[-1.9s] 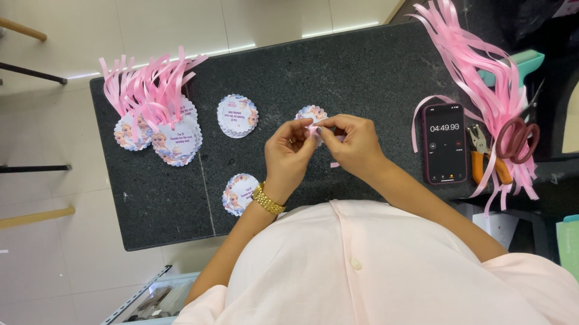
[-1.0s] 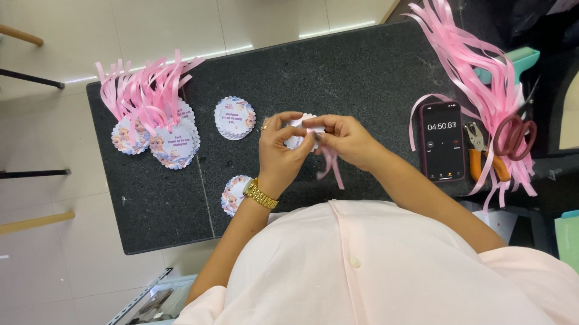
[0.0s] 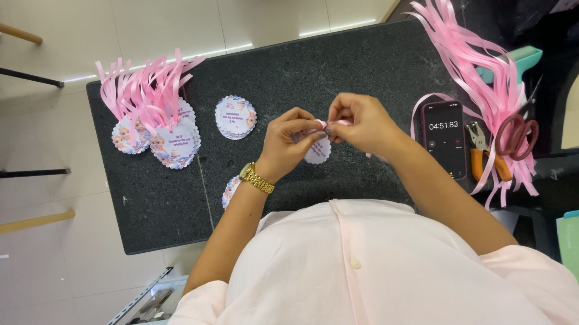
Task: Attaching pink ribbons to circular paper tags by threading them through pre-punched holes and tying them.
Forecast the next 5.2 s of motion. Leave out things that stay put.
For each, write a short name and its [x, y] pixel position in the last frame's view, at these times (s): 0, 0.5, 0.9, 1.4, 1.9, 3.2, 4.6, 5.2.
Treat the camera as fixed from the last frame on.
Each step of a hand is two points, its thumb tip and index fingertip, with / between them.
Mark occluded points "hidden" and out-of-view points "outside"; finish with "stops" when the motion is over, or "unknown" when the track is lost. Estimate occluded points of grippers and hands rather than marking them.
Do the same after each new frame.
scalloped round paper tag: [316, 147] [314, 152] [320, 153] [321, 147] [315, 151] [297, 120] [292, 125] [294, 127]
pink satin ribbon: [333, 124] [333, 120] [323, 106] [313, 106] [315, 122] [319, 137] [309, 120] [307, 122]
left hand: [324, 132]/[324, 124] [320, 129]/[320, 125] [319, 131]/[317, 129] [320, 127]/[317, 128] [311, 125]/[313, 124] [309, 129]/[314, 130] [302, 119]/[298, 119] [296, 120]/[293, 120]
right hand: [328, 131]/[329, 120] [328, 123]/[329, 108] [324, 110]/[334, 96] [325, 117]/[326, 125] [324, 123]/[311, 107] [331, 117]/[328, 121] [334, 101]/[328, 107] [299, 136]/[295, 135]

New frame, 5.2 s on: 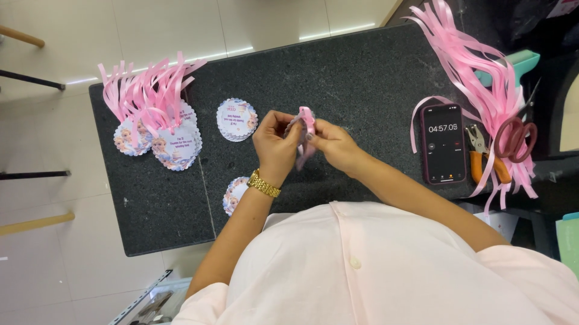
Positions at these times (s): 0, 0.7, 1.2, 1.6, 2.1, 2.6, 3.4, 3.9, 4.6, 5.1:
scalloped round paper tag: [295, 129] [304, 135] [297, 117] [304, 123] [303, 121] [304, 123] [305, 140] [299, 134] [307, 132] [302, 129]
pink satin ribbon: [308, 125] [326, 93] [317, 126] [325, 137] [320, 126] [312, 126] [315, 124] [325, 129] [332, 140] [319, 134]
left hand: [297, 123]/[294, 122] [305, 127]/[298, 122] [311, 131]/[316, 127] [307, 128]/[314, 131] [297, 123]/[303, 130] [294, 125]/[301, 133] [312, 133]/[303, 122] [310, 124]/[302, 118] [308, 132]/[316, 138] [297, 124]/[307, 131]
right hand: [300, 138]/[296, 137] [342, 62]/[338, 77] [320, 123]/[319, 118] [320, 124]/[313, 118] [323, 121]/[316, 119] [320, 125]/[320, 132] [317, 124]/[311, 124] [317, 124]/[314, 120] [322, 130]/[319, 132] [318, 120]/[314, 123]

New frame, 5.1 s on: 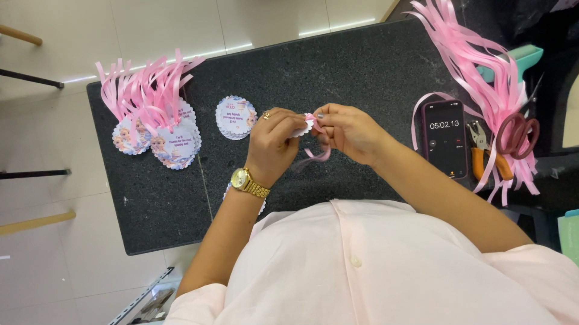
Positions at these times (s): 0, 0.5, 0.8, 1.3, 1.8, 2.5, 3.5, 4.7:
scalloped round paper tag: [301, 126] [290, 124] [288, 124] [293, 134] [294, 138] [301, 170] [175, 145] [175, 145]
pink satin ribbon: [318, 131] [324, 123] [314, 118] [330, 100] [305, 121] [315, 111] [183, 101] [183, 101]
left hand: [296, 121]/[306, 128] [285, 118]/[294, 126] [284, 118]/[295, 123] [302, 123]/[296, 113] [301, 129]/[294, 116] [307, 168]/[317, 143] [250, 128]/[240, 114] [322, 84]/[297, 88]
right hand: [317, 116]/[313, 119] [327, 121]/[327, 124] [324, 127]/[325, 122] [350, 80]/[335, 77] [308, 116]/[305, 117] [312, 84]/[314, 89] [517, 46]/[508, 47] [359, 61]/[345, 76]

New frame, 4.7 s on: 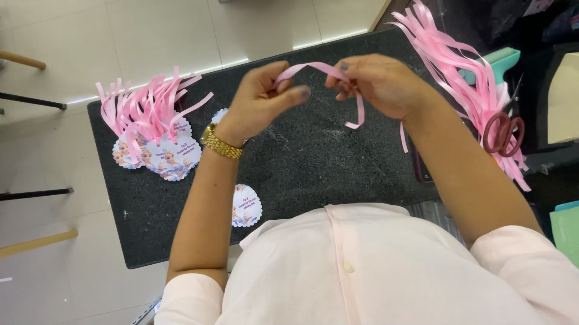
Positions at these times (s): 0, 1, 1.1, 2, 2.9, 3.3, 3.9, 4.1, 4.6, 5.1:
scalloped round paper tag: [223, 120] [223, 120] [223, 120] [223, 120] [223, 120] [223, 120] [223, 120] [228, 126] [252, 101] [297, 129]
pink satin ribbon: [321, 67] [287, 98] [287, 89] [319, 51] [313, 82] [310, 113] [324, 148] [326, 148] [315, 141] [314, 130]
left hand: [305, 95]/[283, 99] [285, 75]/[277, 97] [274, 67]/[267, 88] [305, 63]/[313, 87] [307, 79]/[305, 62] [302, 104]/[299, 101] [247, 144]/[243, 127] [237, 147]/[235, 137] [243, 121]/[238, 108] [294, 128]/[298, 134]
right hand: [341, 72]/[329, 86] [293, 115]/[285, 119] [299, 106]/[293, 111] [322, 22]/[310, 34] [307, 70]/[304, 69] [297, 109]/[295, 92] [310, 127]/[307, 124] [310, 125]/[308, 123] [301, 129]/[299, 128] [303, 130]/[300, 130]

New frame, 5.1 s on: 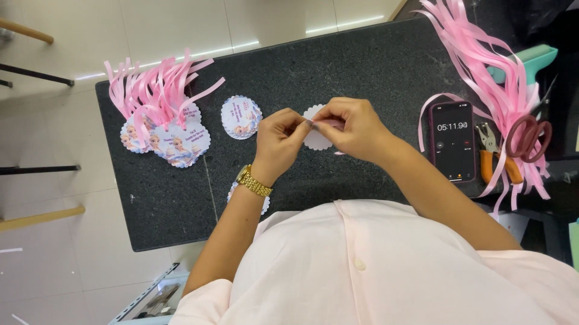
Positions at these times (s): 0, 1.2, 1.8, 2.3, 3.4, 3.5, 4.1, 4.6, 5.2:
scalloped round paper tag: [318, 127] [324, 134] [319, 134] [316, 137] [319, 154] [322, 151] [313, 142] [318, 151] [317, 149]
pink satin ribbon: [329, 124] hidden [340, 150] [328, 140] [328, 151] [337, 148] [328, 135] [318, 131] [325, 108]
left hand: [308, 121]/[312, 128] [316, 134]/[320, 128] [317, 130]/[319, 133] [308, 124]/[309, 117] [318, 129]/[330, 116] [322, 128]/[336, 119] [304, 119]/[311, 99] [326, 128]/[322, 106] [319, 136]/[319, 111]
right hand: [318, 124]/[314, 123] [323, 123]/[321, 130] [322, 123]/[317, 117] [325, 127]/[320, 118] [330, 137]/[313, 130] [336, 147]/[317, 132] [324, 134]/[321, 115] [330, 125]/[325, 123] [325, 130]/[326, 132]

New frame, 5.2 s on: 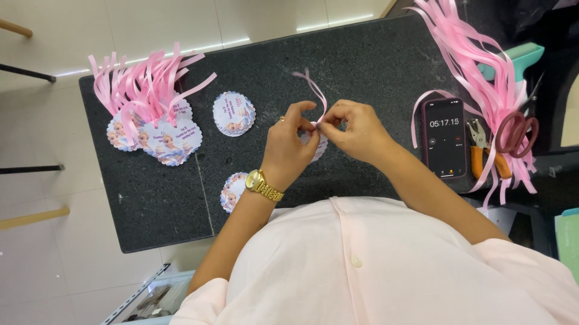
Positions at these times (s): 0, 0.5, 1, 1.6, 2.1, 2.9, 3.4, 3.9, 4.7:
scalloped round paper tag: [316, 144] [315, 135] [314, 149] [300, 137] [318, 137] [301, 114] [308, 118] [308, 120] [299, 128]
pink satin ribbon: [321, 104] [318, 122] [314, 124] [326, 117] [350, 98] [322, 122] [319, 129] [327, 135] [326, 102]
left hand: [315, 133]/[315, 107] [314, 133]/[318, 118] [314, 126]/[305, 110] [298, 138]/[300, 125] [315, 136]/[313, 135] [311, 123]/[315, 124] [313, 125]/[317, 125] [301, 116]/[308, 120] [307, 126]/[308, 116]
right hand: [321, 126]/[321, 129] [317, 127]/[322, 131] [323, 127]/[313, 118] [342, 106]/[337, 125] [362, 87]/[354, 100] [323, 121]/[323, 118] [317, 116]/[317, 124] [321, 117]/[315, 112] [336, 95]/[332, 103]

